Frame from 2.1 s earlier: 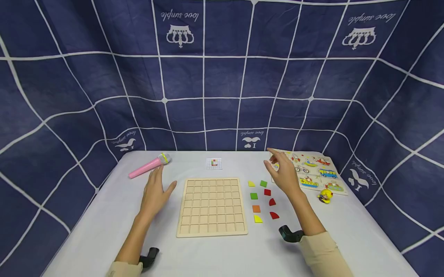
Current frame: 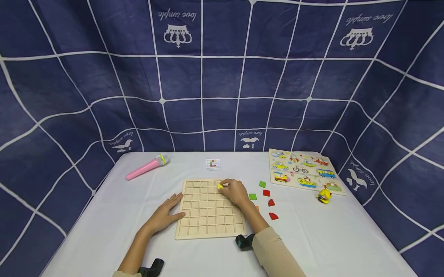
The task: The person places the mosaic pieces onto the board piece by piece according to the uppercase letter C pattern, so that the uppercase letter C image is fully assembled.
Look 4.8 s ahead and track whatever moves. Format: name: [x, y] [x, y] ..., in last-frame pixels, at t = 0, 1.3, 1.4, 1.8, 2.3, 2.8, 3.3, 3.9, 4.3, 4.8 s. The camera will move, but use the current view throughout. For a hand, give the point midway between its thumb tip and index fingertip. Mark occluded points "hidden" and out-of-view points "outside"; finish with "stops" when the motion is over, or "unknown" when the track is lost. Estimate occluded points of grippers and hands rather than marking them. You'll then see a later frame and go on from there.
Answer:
red square tile: [266, 193] [266, 193] [266, 193] [266, 193] [266, 192] [262, 188] [231, 188] [211, 188] stops
right hand: [216, 189] [235, 184] [244, 184] [268, 188] [267, 195] [262, 191] [230, 190] [209, 189] [209, 190] [221, 189]

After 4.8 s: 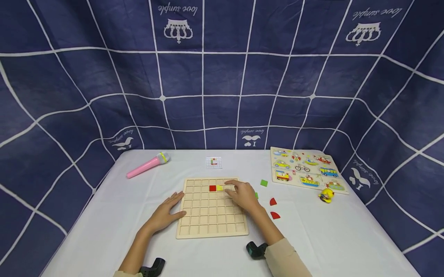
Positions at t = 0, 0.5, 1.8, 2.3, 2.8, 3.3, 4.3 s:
yellow quarter-circle tile: [259, 219] [259, 219] [256, 220] [256, 218] [257, 219] [248, 208] [205, 188]
right hand: [222, 188] [252, 201] [253, 225] [256, 223] [257, 223] [247, 210] [203, 189]

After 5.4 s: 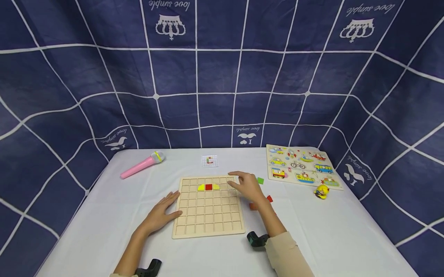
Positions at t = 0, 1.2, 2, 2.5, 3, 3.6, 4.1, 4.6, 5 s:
green square tile: hidden [246, 189] [207, 187] [201, 194] stops
green square tile: [260, 181] [260, 181] [260, 181] [260, 181] [260, 181] [260, 181] [260, 181] [251, 177] [227, 184]
right hand: [226, 180] [246, 191] [205, 189] [199, 195] [202, 193] [253, 181] [262, 185] [252, 180] [227, 186]

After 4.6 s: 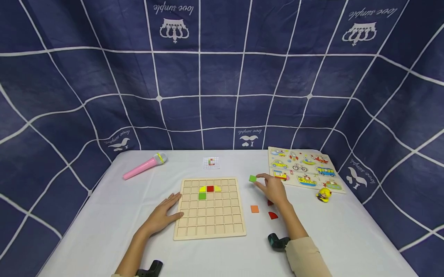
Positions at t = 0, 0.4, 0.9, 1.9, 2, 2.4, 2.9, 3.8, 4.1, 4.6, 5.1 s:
green square tile: [253, 178] [229, 185] [205, 199] [202, 203] stops
red quarter-circle tile: [269, 203] [269, 203] [269, 203] [269, 203] [269, 203] [269, 203] [269, 203] [266, 199] [266, 198] [263, 197] [234, 198]
right hand: [254, 182] [229, 188] [204, 202] [201, 205] [203, 205] [229, 201] [265, 202] [264, 203] [267, 202] [264, 201] [233, 201]

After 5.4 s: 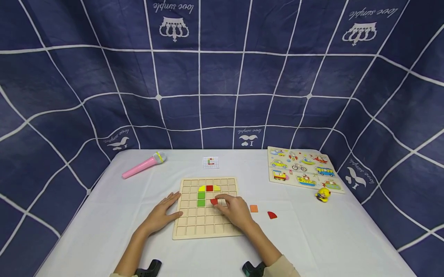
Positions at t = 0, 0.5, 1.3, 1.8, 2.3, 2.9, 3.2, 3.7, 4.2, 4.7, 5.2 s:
red quarter-circle tile: [214, 202] [201, 210] stops
orange square tile: [254, 208] [254, 208] [254, 208] [254, 208] [254, 208] [253, 208] [253, 208] [252, 206] [225, 206] [210, 210] [209, 210]
right hand: [212, 205] [197, 214] [197, 214] [210, 211] [246, 206] [255, 212] [253, 210] [251, 209] [224, 209] [208, 213] [209, 213]

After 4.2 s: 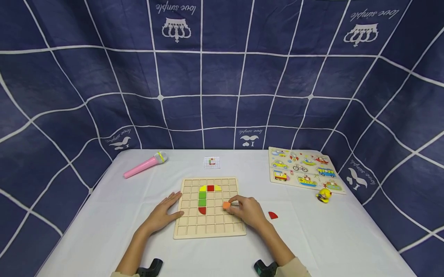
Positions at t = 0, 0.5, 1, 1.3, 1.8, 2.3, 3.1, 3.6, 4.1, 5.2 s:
orange square tile: [226, 205] [211, 209] stops
red quarter-circle tile: [273, 215] [273, 215] [273, 215] [273, 215] [273, 215] [273, 215] [259, 205] [261, 206] [263, 210] [228, 205]
right hand: [225, 209] [209, 213] [210, 213] [224, 211] [263, 214] [274, 221] [258, 210] [255, 210] [261, 215] [225, 209]

